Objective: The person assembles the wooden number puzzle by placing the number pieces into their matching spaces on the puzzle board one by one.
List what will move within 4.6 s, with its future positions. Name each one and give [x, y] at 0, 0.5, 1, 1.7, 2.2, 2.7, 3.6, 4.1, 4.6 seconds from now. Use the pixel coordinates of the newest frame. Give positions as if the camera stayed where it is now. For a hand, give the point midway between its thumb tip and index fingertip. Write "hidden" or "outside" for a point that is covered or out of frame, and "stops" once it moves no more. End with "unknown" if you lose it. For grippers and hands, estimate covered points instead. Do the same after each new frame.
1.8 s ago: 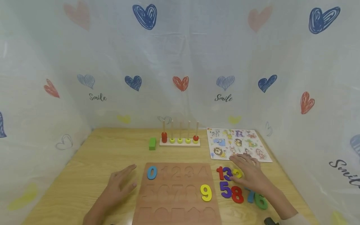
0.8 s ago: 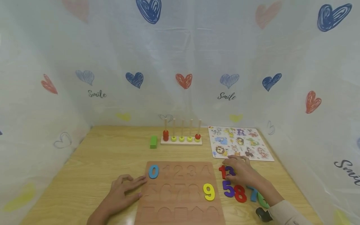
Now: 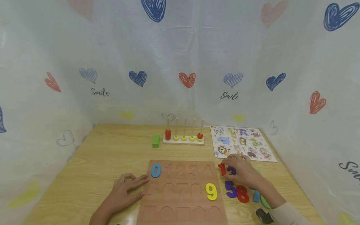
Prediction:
red wooden number 1: [223, 169] [218, 167] [213, 167] [206, 167] [200, 168] [195, 168] [186, 169] [182, 169] [179, 169]
right hand: [221, 173] [217, 170] [212, 169] [205, 171] [199, 171] [194, 172] [185, 171] [181, 172] [177, 172]

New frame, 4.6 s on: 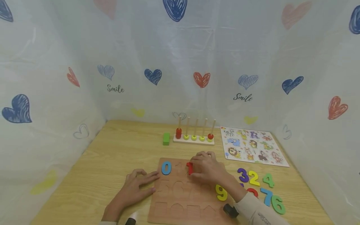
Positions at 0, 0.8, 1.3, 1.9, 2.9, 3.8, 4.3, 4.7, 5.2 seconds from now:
red wooden number 1: [190, 168] [185, 169] [182, 170] [179, 170] stops
right hand: [188, 171] [183, 171] [179, 172] [177, 172] [180, 173] [207, 179] [219, 179] [230, 179] [240, 178]

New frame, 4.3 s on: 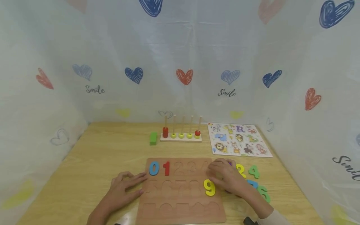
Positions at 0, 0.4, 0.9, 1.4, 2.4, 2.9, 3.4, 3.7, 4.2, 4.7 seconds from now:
yellow wooden number 2: [241, 170] [241, 170] [241, 170] [241, 170] [241, 171] [238, 169] [230, 167] [225, 166] [216, 166] [209, 167]
right hand: [207, 176] [217, 175] [227, 173] [236, 174] [238, 174] [234, 172] [227, 171] [222, 171] [212, 171] [204, 172]

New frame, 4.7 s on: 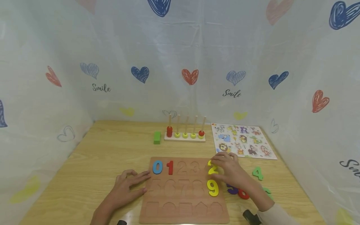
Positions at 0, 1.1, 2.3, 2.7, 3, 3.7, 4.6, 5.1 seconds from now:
yellow wooden number 2: [213, 167] [200, 168] [188, 167] [184, 168] stops
right hand: [208, 172] [195, 173] [183, 173] [180, 173] [179, 173] [178, 172] [198, 172] [209, 173]

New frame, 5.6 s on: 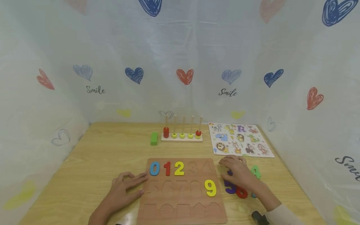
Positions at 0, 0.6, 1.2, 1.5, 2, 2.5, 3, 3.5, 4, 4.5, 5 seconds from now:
purple wooden number 3: [230, 173] [232, 169] [232, 169] [232, 168] [228, 168] [223, 167] [217, 166] [211, 167] [206, 167] [202, 167] [198, 168]
right hand: [219, 171] [227, 172] [229, 172] [230, 172] [227, 171] [221, 171] [214, 171] [208, 171] [202, 171] [198, 172] [195, 172]

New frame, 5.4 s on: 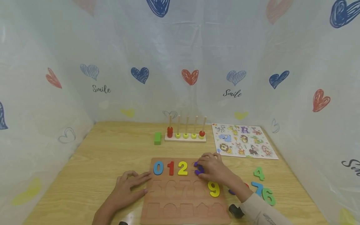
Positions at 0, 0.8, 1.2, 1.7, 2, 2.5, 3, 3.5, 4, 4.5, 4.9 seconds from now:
green wooden number 4: [259, 174] [259, 174] [259, 174] [259, 174] [259, 174] [259, 174] [259, 174] [259, 174] [260, 171] [257, 170] [254, 169]
right hand: [196, 172] [193, 172] [197, 172] [211, 174] [219, 174] [233, 174] [243, 173] [253, 174] [258, 174] [256, 173] [252, 172]

